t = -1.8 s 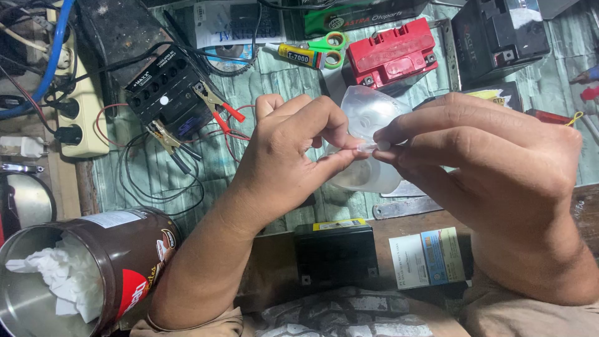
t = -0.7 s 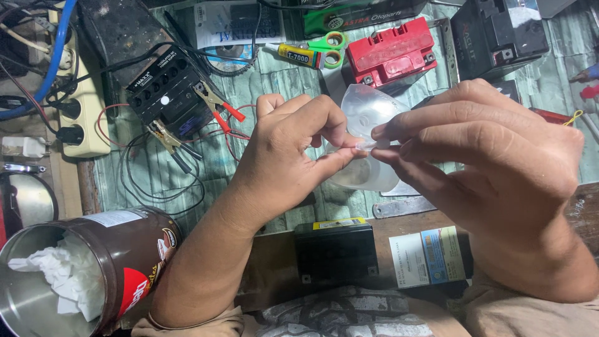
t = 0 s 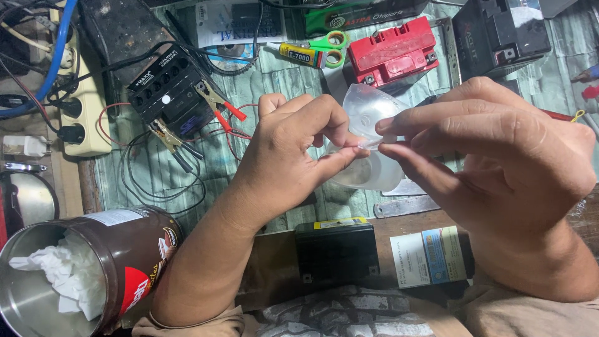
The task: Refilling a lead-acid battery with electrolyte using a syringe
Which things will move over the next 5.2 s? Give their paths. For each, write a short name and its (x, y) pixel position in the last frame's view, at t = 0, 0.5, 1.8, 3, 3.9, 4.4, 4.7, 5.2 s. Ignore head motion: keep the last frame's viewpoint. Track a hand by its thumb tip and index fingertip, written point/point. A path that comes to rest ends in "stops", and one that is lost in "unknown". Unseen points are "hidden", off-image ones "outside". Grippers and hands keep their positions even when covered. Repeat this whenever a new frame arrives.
thin clear syringe with white plunger and blue needle hub: (368, 145) (368, 146) (368, 146) (364, 145) (373, 147) (536, 178) (513, 290) (436, 286)
left hand: (366, 153)/(336, 143) (365, 151)/(335, 145) (363, 152)/(336, 146) (366, 151)/(335, 144) (360, 151)/(327, 147) (322, 277)/(258, 249) (323, 269)/(309, 260) (331, 309)/(326, 238)
right hand: (379, 142)/(424, 131) (371, 140)/(428, 149) (382, 140)/(428, 165) (380, 155)/(420, 117) (363, 171)/(431, 107) outside/(591, 154) (491, 284)/(500, 277) (423, 264)/outside

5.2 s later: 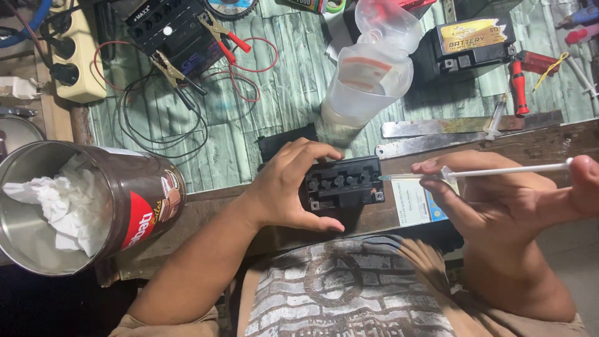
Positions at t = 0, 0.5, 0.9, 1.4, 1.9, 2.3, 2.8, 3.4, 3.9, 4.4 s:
thin clear syringe with white plunger and blue needle hub: (447, 175) (410, 178) (404, 178) (401, 177) (399, 176) (401, 177) (402, 177) (399, 177) stops
left hand: (341, 229)/(336, 158) (342, 222)/(337, 149) (341, 220)/(337, 151) stops
right hand: (431, 174)/(563, 170) (393, 187)/(481, 186) (388, 178)/(469, 184) (388, 177)/(468, 180) (387, 183)/(462, 180) (395, 163)/(473, 166) (395, 170)/(459, 155) (387, 181)/(456, 184) (386, 177)/(450, 190) (385, 180)/(447, 181)

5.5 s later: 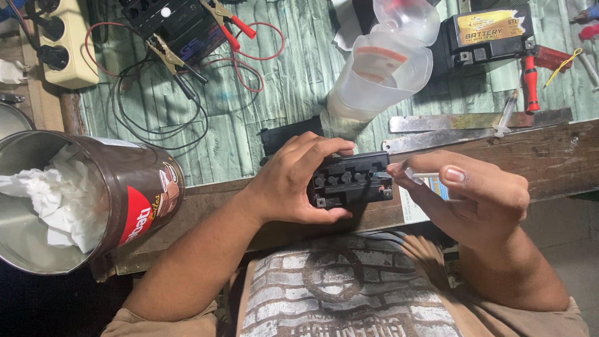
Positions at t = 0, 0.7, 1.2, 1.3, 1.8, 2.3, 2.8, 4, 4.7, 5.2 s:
thin clear syringe with white plunger and blue needle hub: (413, 175) (413, 175) (413, 175) (413, 174) (414, 174) (414, 174) (417, 174) (416, 173) (425, 174) (437, 174)
right hand: (396, 179)/(450, 172) (398, 180)/(437, 174) (397, 179)/(436, 172) (397, 179)/(436, 172) (398, 178)/(439, 173) (397, 177)/(436, 174) (400, 178)/(436, 173) (399, 179)/(429, 176) (404, 177)/(445, 178) (417, 176)/(457, 173)

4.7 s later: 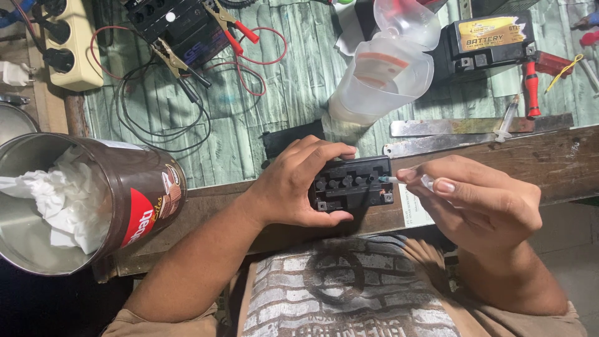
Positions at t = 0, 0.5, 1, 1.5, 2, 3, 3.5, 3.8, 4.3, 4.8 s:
thin clear syringe with white plunger and blue needle hub: (425, 180) (437, 179) (547, 128) (436, 25) (409, 20) (400, 32) (402, 31) (404, 28) stops
left hand: (350, 216)/(350, 153) (351, 220)/(350, 154) (330, 205)/(329, 149) (410, 26)/outside (418, 44)/outside (400, 46)/(402, 4) (401, 44)/(394, 16) (407, 43)/(392, 20) (409, 43)/(392, 22) (402, 50)/(389, 26)
right hand: (404, 182)/(444, 183) (417, 181)/(457, 179) (594, 130)/(592, 112) (446, 15)/outside (423, 17)/(423, 9) (414, 16)/(406, 16) (419, 14)/(414, 17) (415, 16)/(421, 14) (417, 13)/(430, 8) (423, 8)/(428, 5)

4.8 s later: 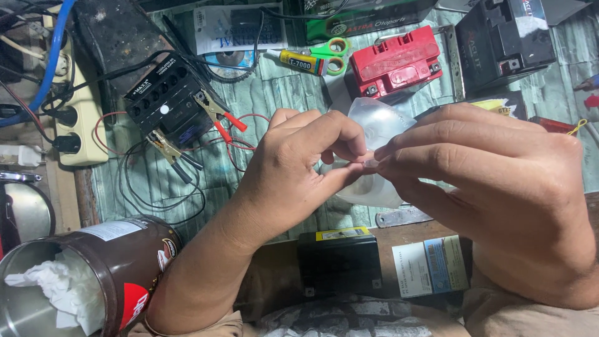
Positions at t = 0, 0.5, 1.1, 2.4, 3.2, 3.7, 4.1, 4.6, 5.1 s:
right hand: (379, 167)/(384, 164) (381, 169)/(385, 166) (383, 175)/(385, 166) (394, 188)/(390, 170) (399, 190)/(398, 173) (401, 188)/(402, 173) (409, 191)/(407, 174) (415, 188)/(422, 176) (416, 183)/(430, 184)

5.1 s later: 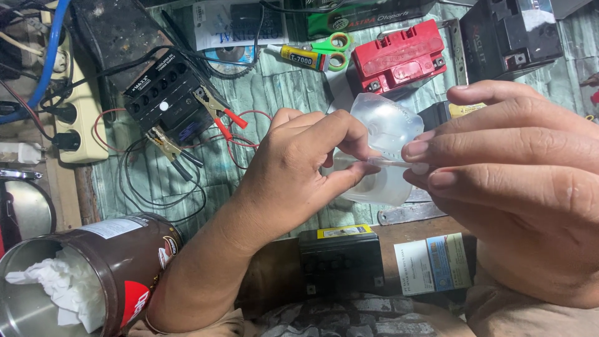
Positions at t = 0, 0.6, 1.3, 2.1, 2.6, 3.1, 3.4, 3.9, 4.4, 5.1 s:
thin clear syringe with white plunger and blue needle hub: (379, 161) (379, 167) (387, 181) (527, 298) (443, 280) (428, 277) (421, 275) (423, 272) (419, 282) (421, 275)
left hand: (377, 171)/(357, 152) (389, 178)/(363, 157) (382, 190)/(371, 173) (327, 259)/(325, 239) (333, 302)/(339, 244) (336, 311)/(337, 243) (336, 322)/(339, 247) (336, 307)/(340, 246) (335, 301)/(340, 245) (334, 301)/(339, 245)
right hand: (422, 180)/(437, 181) (390, 194)/(409, 136) (380, 181)/(434, 144) (458, 278)/(502, 285) (581, 308)/(498, 258) (546, 301)/(416, 269) (523, 307)/(412, 270) (520, 288)/(406, 270) (520, 314)/(404, 274) (429, 284)/(407, 267)

